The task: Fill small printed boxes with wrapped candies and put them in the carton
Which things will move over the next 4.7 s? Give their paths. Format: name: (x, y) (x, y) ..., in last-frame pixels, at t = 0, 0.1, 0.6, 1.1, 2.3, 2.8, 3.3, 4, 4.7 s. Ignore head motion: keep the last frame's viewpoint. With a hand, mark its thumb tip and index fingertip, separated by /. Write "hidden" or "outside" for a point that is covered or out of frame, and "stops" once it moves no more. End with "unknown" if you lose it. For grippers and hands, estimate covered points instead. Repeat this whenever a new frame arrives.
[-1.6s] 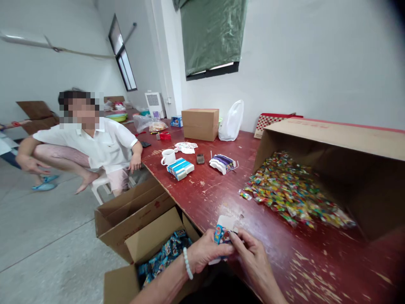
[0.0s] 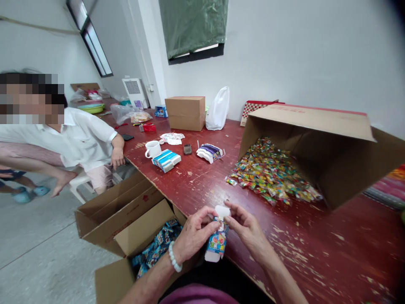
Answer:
small blue printed box: (217, 237) (215, 238) (212, 235) (213, 234) (206, 235) (204, 233) (204, 229) (203, 203) (208, 212)
wrapped candy: hidden hidden hidden hidden hidden hidden (226, 177) (229, 186) (218, 207)
left hand: (220, 223)/(219, 220) (220, 222)/(216, 215) (209, 207)/(225, 214) (212, 209)/(228, 219) (210, 210)/(221, 210) (206, 209)/(218, 209) (207, 206)/(216, 203) (196, 203)/(198, 187) (211, 225)/(207, 209)
right hand: (225, 215)/(223, 207) (224, 216)/(222, 216) (220, 216)/(217, 222) (218, 212)/(218, 216) (215, 216)/(216, 223) (214, 219)/(213, 226) (209, 214)/(204, 214) (229, 189)/(228, 185) (220, 210)/(213, 207)

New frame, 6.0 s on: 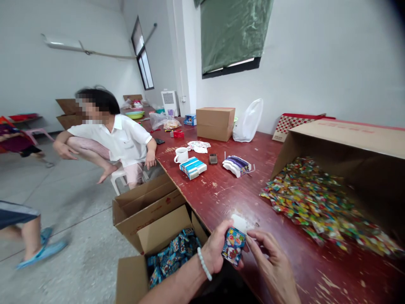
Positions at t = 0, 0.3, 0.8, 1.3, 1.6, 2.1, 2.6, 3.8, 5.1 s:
small blue printed box: (234, 243) (235, 247) (234, 251) (235, 252) (237, 258) (234, 253) (233, 248) hidden hidden
stack of flat blue box blanks: (193, 167) (193, 167) (193, 167) (193, 167) (193, 167) (193, 167) (193, 167) (193, 167) (233, 209)
white binding strap: hidden hidden hidden hidden hidden hidden hidden (195, 166) (235, 204)
left hand: (232, 219)/(249, 236) (233, 224)/(248, 237) (232, 222)/(250, 243) (233, 221)/(250, 235) (239, 228)/(252, 239) (239, 226)/(255, 237) (234, 219)/(244, 229) (184, 194)/(182, 184) (224, 219)/(228, 188)
right hand: (250, 239)/(247, 236) (246, 242)/(242, 238) (244, 242)/(242, 245) (245, 243)/(242, 244) (241, 242)/(240, 243) (244, 242)/(240, 244) (236, 255)/(232, 224) (237, 237)/(237, 227) (246, 243)/(242, 243)

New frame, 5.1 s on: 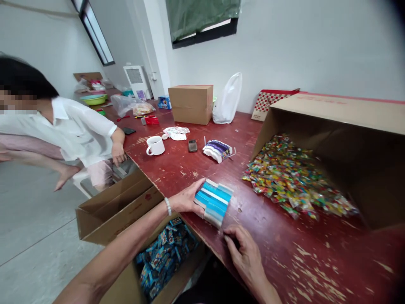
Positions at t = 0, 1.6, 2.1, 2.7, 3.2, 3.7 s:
stack of flat blue box blanks: (213, 202) (228, 198) (228, 198) (224, 199) (232, 203) (236, 197)
red-handled scissors: hidden hidden outside (265, 272) (255, 241) (251, 224)
white binding strap: (215, 197) (226, 189) (226, 189) (224, 193) (231, 197) (234, 191)
left hand: (204, 215)/(207, 179) (306, 282)/(321, 271) outside (215, 190)/(218, 183) (226, 204)/(227, 197) (229, 199)/(234, 191)

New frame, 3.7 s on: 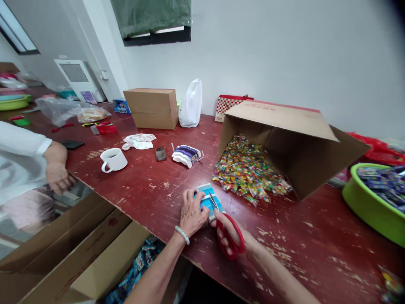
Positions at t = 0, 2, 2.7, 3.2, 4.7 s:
stack of flat blue box blanks: (209, 203) (209, 203) (206, 209) (215, 208) (218, 215)
left hand: (203, 207)/(206, 197) (202, 193)/(203, 187) (205, 194)/(205, 188) (202, 197)/(203, 189) (194, 204)/(184, 191)
right hand: (217, 211)/(213, 225) (268, 212)/(265, 202) (204, 182)/(206, 180) (208, 182)/(210, 179) (213, 202)/(217, 190)

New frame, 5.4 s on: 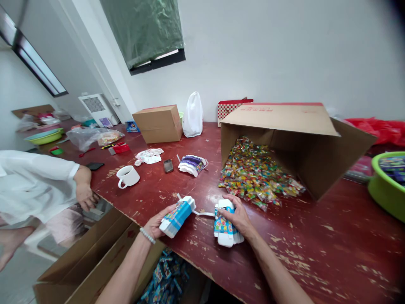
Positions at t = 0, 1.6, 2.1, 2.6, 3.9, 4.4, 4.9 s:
stack of flat blue box blanks: (226, 223) (223, 222) (223, 226) (216, 232) (192, 208) (188, 205) (204, 213)
stack of flat blue box blanks: (178, 216) (174, 192) stops
white binding strap: (204, 214) (216, 214) (222, 205) (217, 230) hidden hidden hidden
left hand: (178, 204)/(181, 204) (202, 223)/(199, 203) (223, 219)/(222, 209) (221, 227)/(219, 212) (189, 203)/(186, 196) (195, 217)/(190, 198) (214, 227)/(213, 205)
right hand: (220, 210)/(223, 198) (220, 207)/(224, 198) (223, 208)/(231, 197) (219, 219)/(224, 197) unknown

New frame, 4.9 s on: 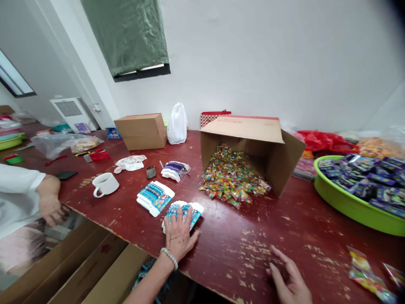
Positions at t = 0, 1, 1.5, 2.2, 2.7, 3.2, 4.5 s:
small blue printed box: hidden hidden (200, 226) (213, 239) (212, 248) (214, 262) outside
left hand: (193, 228)/(192, 207) (193, 227)/(189, 210) (198, 228)/(195, 212) (209, 240)/(206, 237) (218, 242)/(218, 244) (218, 265)/(226, 257) outside
right hand: (271, 263)/(271, 250) (265, 259)/(264, 244) unknown

